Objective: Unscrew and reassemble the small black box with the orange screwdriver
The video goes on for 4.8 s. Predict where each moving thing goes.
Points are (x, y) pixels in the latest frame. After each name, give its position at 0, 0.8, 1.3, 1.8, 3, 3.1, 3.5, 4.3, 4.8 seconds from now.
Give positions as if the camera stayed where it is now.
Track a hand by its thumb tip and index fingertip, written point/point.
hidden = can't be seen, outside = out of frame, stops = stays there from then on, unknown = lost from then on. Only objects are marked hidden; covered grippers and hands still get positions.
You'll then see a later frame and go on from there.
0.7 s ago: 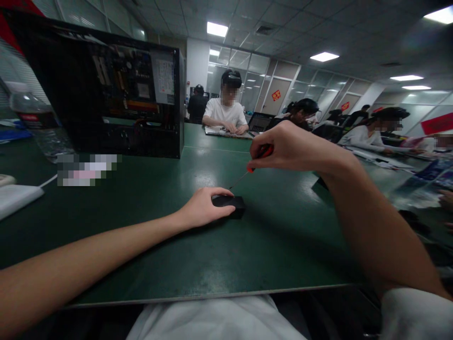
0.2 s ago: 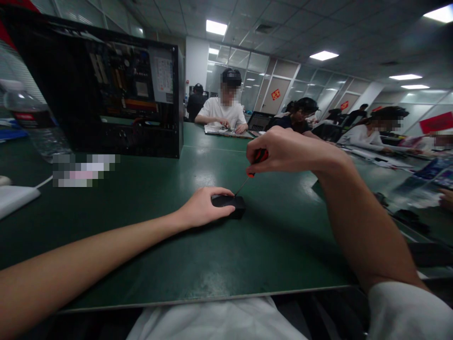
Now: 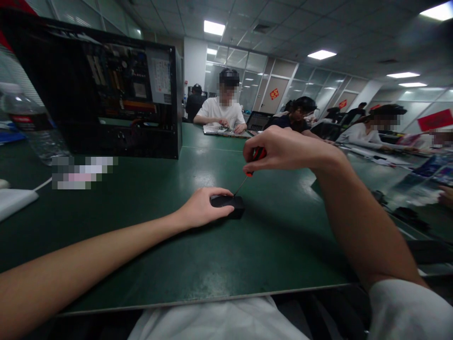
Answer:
orange and black screwdriver: (250, 171) (240, 161) (237, 157) (236, 166) (234, 165) (234, 165) (234, 165) (228, 159) (230, 165)
small black box: (229, 207) (227, 197) (226, 189) (225, 193) stops
flat black box lid: (228, 200) (226, 192) (225, 184) (225, 189) stops
left hand: (233, 209)/(234, 197) (230, 199)/(232, 189) (227, 190)/(227, 182) (227, 195)/(226, 185) (227, 195)/(227, 183) (227, 195)/(227, 182) (225, 197)/(226, 183) (227, 189)/(230, 192) (225, 189)/(230, 193)
right hand: (245, 169)/(251, 166) (236, 159)/(232, 152) (237, 155)/(232, 156) (237, 160)/(235, 162) (241, 162)/(230, 166) (241, 163)/(230, 166) (238, 161)/(230, 164) (221, 162)/(210, 155) (228, 164)/(228, 164)

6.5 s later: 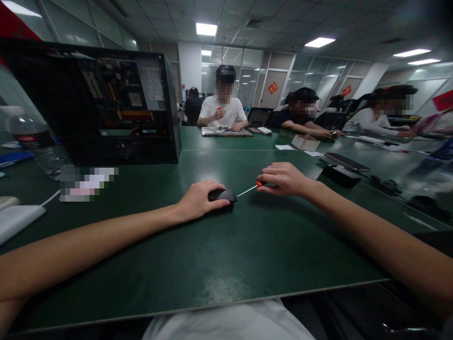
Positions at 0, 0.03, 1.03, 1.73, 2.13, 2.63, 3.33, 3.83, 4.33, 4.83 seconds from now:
orange and black screwdriver: (260, 183) (259, 185) (245, 194) (236, 189) (234, 188) (232, 190) (241, 189) (237, 203) (232, 223) (232, 223)
small black box: (224, 200) (224, 200) (219, 198) (221, 202) (221, 203) (220, 204) (216, 204) (217, 203) (267, 178) (319, 175)
flat black box lid: (223, 195) (223, 194) (218, 192) (220, 197) (220, 196) (220, 198) (215, 179) (212, 190) stops
left hand: (229, 203)/(227, 192) (229, 203)/(227, 192) (218, 201)/(216, 189) (220, 207)/(220, 194) (219, 208)/(220, 191) (219, 207)/(220, 195) (209, 180)/(212, 190) (209, 186)/(212, 187) (209, 187)/(212, 183) (210, 190)/(214, 184)
right hand: (258, 190)/(258, 185) (257, 191)/(257, 187) (244, 199)/(245, 197) (240, 194)/(232, 188) (240, 193)/(231, 188) (236, 196)/(228, 194) (244, 193)/(242, 190) (227, 211)/(221, 193) (274, 187)/(271, 173) (321, 178)/(333, 181)

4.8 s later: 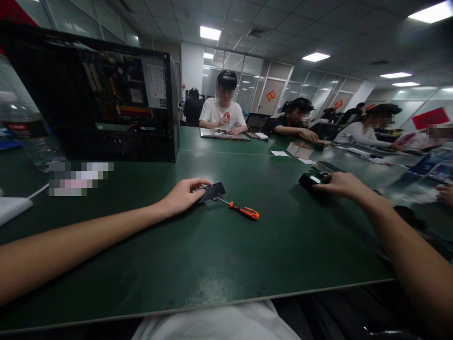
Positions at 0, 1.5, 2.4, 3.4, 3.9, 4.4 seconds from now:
orange and black screwdriver: (239, 209) (239, 209) (239, 209) (239, 209) (224, 225) (215, 178)
flat black box lid: (213, 192) (217, 195) (323, 170) (316, 169) hidden hidden
small black box: (332, 185) (332, 185) (332, 185) (332, 185) (332, 185) (351, 190)
left hand: (208, 191)/(211, 186) (212, 196)/(215, 189) (211, 204)/(219, 203) (212, 207)/(220, 206) (214, 216)/(221, 215) (207, 184)/(209, 188)
right hand: (314, 185)/(324, 189) (259, 166)/(252, 166) (322, 171)/(324, 172) (311, 177)/(314, 172) (346, 170)/(347, 176) (341, 180)/(353, 177)

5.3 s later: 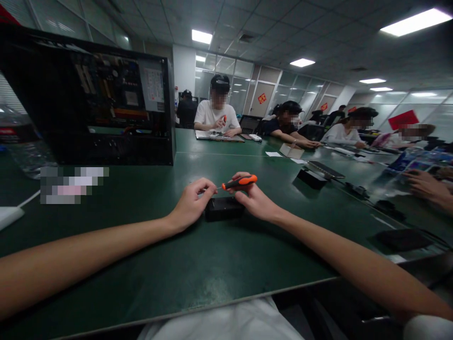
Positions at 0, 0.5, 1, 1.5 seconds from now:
orange and black screwdriver: (234, 183) (251, 169) (244, 167) (245, 169)
left hand: (216, 187)/(216, 195) (233, 210)/(232, 198) stops
right hand: (231, 193)/(230, 183) (243, 166)/(252, 161) (235, 167)/(243, 163) (241, 170)/(243, 162)

